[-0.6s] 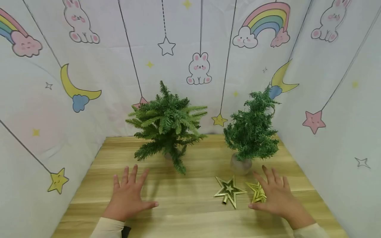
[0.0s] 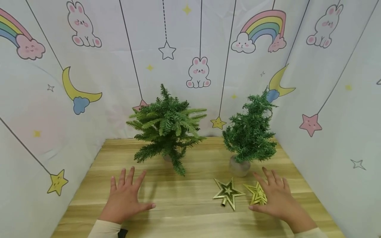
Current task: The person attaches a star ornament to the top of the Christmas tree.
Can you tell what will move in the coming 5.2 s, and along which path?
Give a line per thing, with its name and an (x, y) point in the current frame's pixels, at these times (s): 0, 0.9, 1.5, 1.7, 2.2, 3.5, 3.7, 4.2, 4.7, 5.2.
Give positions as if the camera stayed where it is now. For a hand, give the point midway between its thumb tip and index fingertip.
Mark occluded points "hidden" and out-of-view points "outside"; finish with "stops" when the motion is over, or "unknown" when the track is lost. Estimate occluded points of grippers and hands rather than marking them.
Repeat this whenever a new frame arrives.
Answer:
gold star tree topper: (228, 192) (228, 192) (226, 191) (225, 190) (224, 191) (226, 124) (209, 88) (168, 63) (168, 68) (169, 74)
left hand: (148, 185) (148, 110) (164, 108) (164, 111) (164, 113) (163, 114) (164, 114) (167, 114) stops
right hand: (246, 186) (228, 187) (224, 189) (224, 194) (225, 197) (234, 120) (218, 88) (179, 59) (176, 63) (178, 71)

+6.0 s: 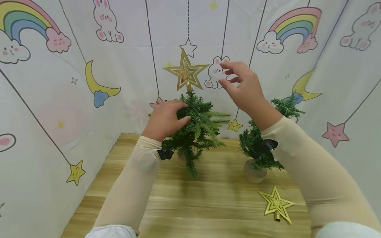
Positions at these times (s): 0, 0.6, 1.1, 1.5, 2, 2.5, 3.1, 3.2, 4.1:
gold star tree topper: (276, 203) (276, 203) (276, 203) (280, 203) (282, 205) (316, 176) (350, 79) (341, 70) (302, 78)
left hand: (186, 112) (194, 111) (272, 123) (277, 120) (274, 119) (274, 120) (274, 122) stops
right hand: (216, 75) (277, 176) (283, 202) (280, 204) (283, 209) (323, 176) (367, 77) (357, 68) (313, 74)

